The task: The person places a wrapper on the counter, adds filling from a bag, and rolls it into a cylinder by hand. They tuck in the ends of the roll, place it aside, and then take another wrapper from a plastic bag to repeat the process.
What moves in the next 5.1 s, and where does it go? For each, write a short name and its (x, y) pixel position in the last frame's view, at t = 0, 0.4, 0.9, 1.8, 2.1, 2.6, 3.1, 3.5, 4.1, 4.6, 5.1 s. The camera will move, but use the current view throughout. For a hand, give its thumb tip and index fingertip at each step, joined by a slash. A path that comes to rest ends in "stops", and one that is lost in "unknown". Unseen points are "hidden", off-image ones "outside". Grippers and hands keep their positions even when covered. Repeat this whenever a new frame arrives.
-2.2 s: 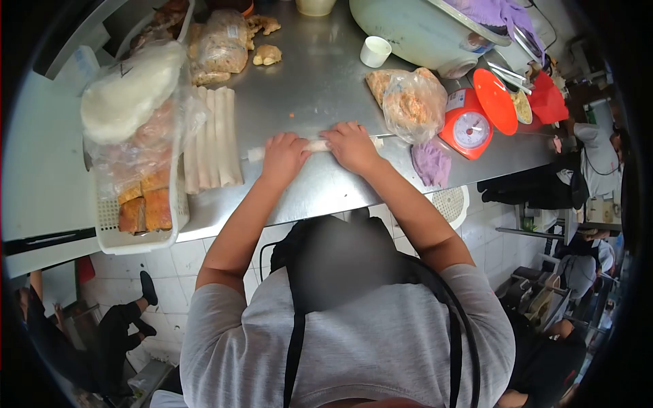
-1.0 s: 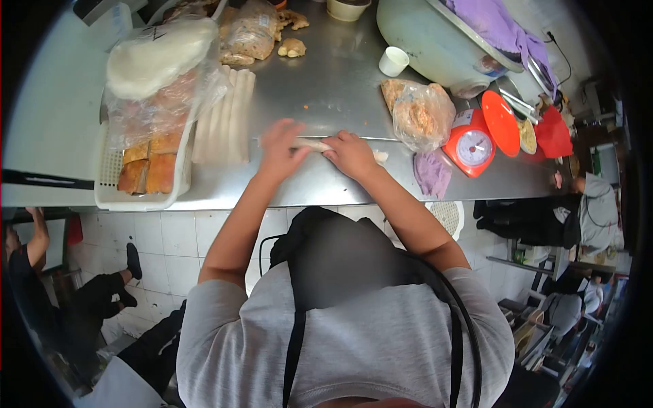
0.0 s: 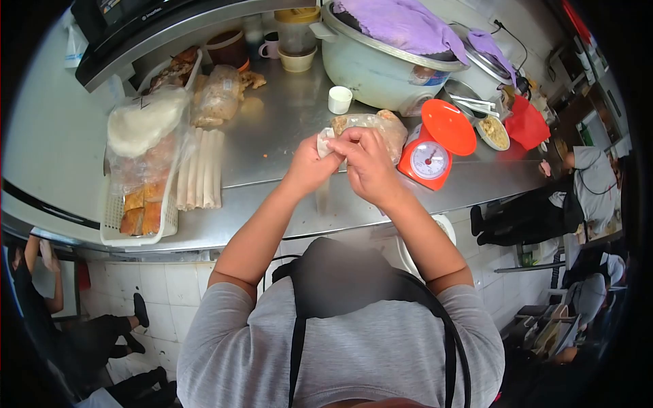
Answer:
filled white spring roll: (325, 151) (326, 145) (322, 148) (329, 156) (332, 154) (320, 154) (340, 134) (330, 148) (321, 142) (329, 145) (332, 153)
left hand: (343, 151)/(342, 148) (334, 154)/(336, 145) (330, 149)/(327, 140) (338, 163)/(335, 154) (350, 158)/(343, 156) (279, 103)/(318, 113) (211, 129)/(290, 106) (347, 162)/(352, 152) (338, 144)/(336, 138) (342, 150)/(338, 141) (349, 166)/(347, 158)
right hand: (348, 158)/(330, 140) (340, 152)/(336, 142) (328, 144)/(330, 143) (347, 164)/(333, 156) (356, 159)/(344, 147) (330, 204)/(325, 176) (404, 120)/(404, 100) (335, 154)/(338, 117) (348, 179)/(336, 144) (347, 174)/(332, 142) (345, 147)/(344, 146)

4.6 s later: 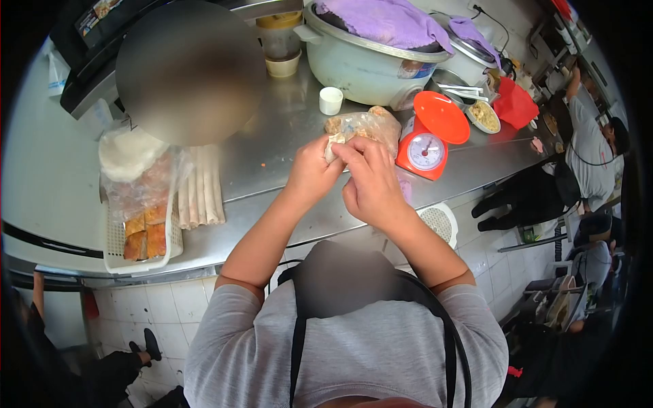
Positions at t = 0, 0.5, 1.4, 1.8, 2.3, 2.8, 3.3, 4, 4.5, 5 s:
filled white spring roll: (333, 150) (337, 158) (332, 150) (333, 149) (326, 151) (335, 152) (326, 150) (286, 172) (209, 183) (213, 187)
left hand: (346, 153)/(341, 145) (355, 169)/(351, 161) (339, 156)/(334, 144) (336, 150)/(332, 139) (340, 151)/(333, 145) (350, 156)/(349, 133) (339, 152)/(334, 148) (281, 133)/(285, 133) (144, 190)/(151, 185) (137, 184)/(131, 173)
right hand: (354, 177)/(338, 147) (350, 151)/(349, 150) (341, 157)/(340, 150) (336, 144)/(339, 140) (346, 159)/(330, 144) (318, 187)/(310, 162) (363, 173)/(340, 144) (296, 200)/(288, 171) (200, 185)/(207, 172) (170, 177)/(153, 150)

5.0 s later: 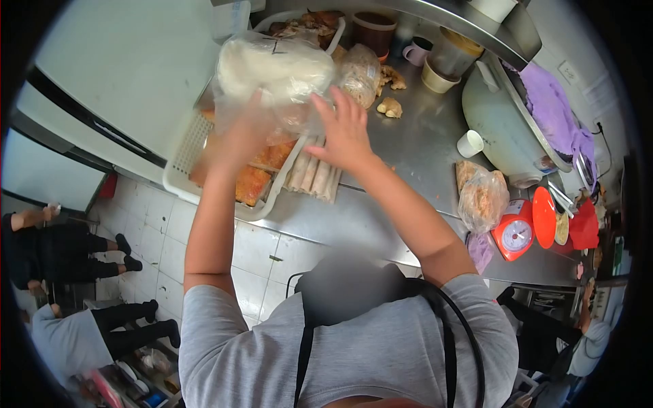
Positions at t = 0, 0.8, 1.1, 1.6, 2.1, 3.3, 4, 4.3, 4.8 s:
thin round wrapper: hidden hidden hidden hidden hidden (417, 170) (413, 194) (435, 180) (407, 220)
bunch of white wrappers: hidden hidden hidden (273, 102) (368, 115) (328, 92) (245, 71) stops
clear plastic bag of wrappers: (273, 76) (279, 74) (275, 73) (272, 102) stops
left hand: (269, 119)/(263, 102) (285, 91)/(282, 90) (290, 99)/(279, 89) (318, 80)/(306, 87) (405, 109)/(410, 118) (323, 37)/(325, 34) (447, 171)/(445, 169) (415, 161)/(422, 158) (376, 209)/(378, 198)
right hand: (315, 135)/(318, 97) (338, 75)/(338, 73) (333, 69)/(333, 64) (336, 110)/(345, 73) (399, 169)/(423, 144) (462, 147)/(450, 145) (451, 197)/(452, 185) (478, 210)/(481, 203) (420, 255)/(421, 252)

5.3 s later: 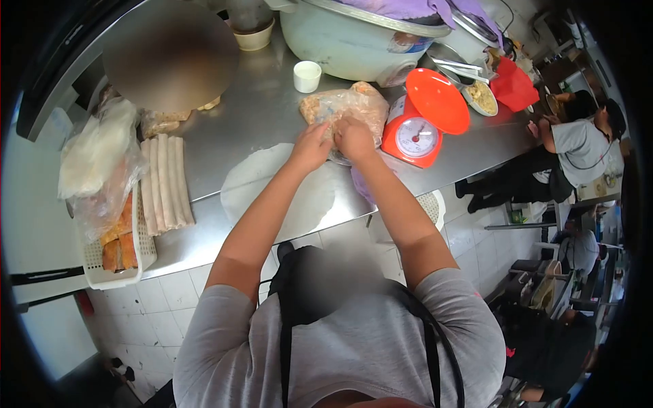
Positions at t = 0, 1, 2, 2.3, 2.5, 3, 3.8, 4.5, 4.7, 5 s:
portion of orange shredded filling: hidden (423, 79) (439, 101) (439, 101) (439, 100) (439, 100) (436, 98) (317, 153) (261, 200) (275, 193)
left hand: (327, 140)/(326, 122) (327, 149)/(329, 127) (327, 149)/(327, 127) (333, 149)/(328, 128) (334, 150)/(327, 128) (335, 151)/(328, 129) (334, 151)/(328, 130) (247, 175)/(240, 160) (260, 210)/(251, 187) (274, 203)/(266, 180)
right hand: (338, 138)/(338, 124) (415, 87)/(415, 78) (360, 151)/(359, 148) (372, 130)/(371, 125) (436, 86)/(432, 85) (450, 90)/(450, 91) (443, 82)/(445, 84) (322, 176)/(306, 148) (268, 198)/(262, 179) (271, 199)/(269, 187)

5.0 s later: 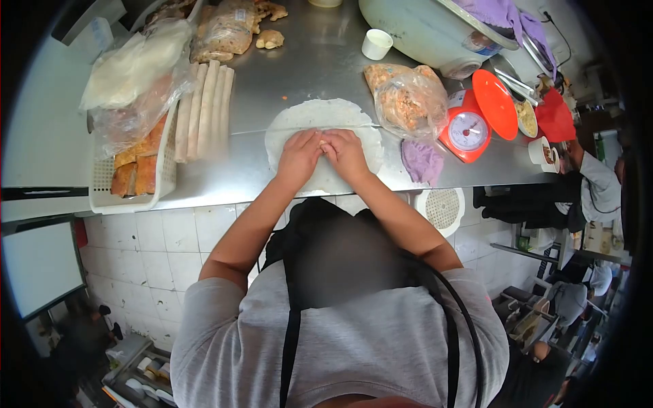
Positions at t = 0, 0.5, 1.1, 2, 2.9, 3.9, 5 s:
portion of orange shredded filling: (321, 146) (329, 147) (331, 148) (339, 147) (344, 145) (329, 147) (334, 147)
left hand: (321, 154)/(320, 129) (319, 154)/(323, 133) (324, 153)/(327, 136) (329, 164)/(333, 143) (339, 152)/(341, 139) (353, 151)/(355, 138) (358, 152)/(361, 138)
right hand: (320, 150)/(321, 137) (331, 157)/(333, 138) (335, 154)/(335, 143) (337, 135)/(338, 128) (347, 152)/(348, 139) (357, 152)/(357, 142) (367, 154)/(366, 143)

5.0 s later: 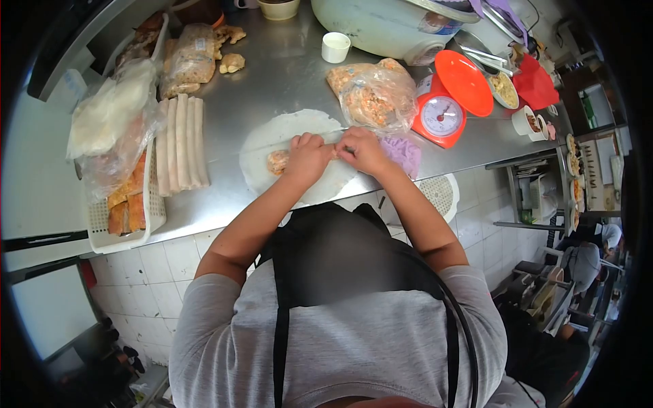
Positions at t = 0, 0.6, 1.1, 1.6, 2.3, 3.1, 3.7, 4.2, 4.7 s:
portion of orange shredded filling: (308, 157) (319, 155) (298, 159) (293, 160) stops
left hand: (330, 159)/(332, 144) (319, 161)/(320, 151) (292, 169)/(290, 151) (284, 170)/(284, 153) (277, 173)/(275, 153) (265, 172)/(262, 157) (258, 174)/(255, 160) (256, 175)/(253, 162) (251, 187)/(242, 167)
right hand: (340, 159)/(337, 148) (340, 158)/(338, 147) (309, 160)/(306, 148) (294, 164)/(293, 158) (285, 169)/(281, 158) (275, 171)/(270, 157) (267, 166)/(266, 158) (263, 173)/(262, 164) (273, 168)/(270, 154)

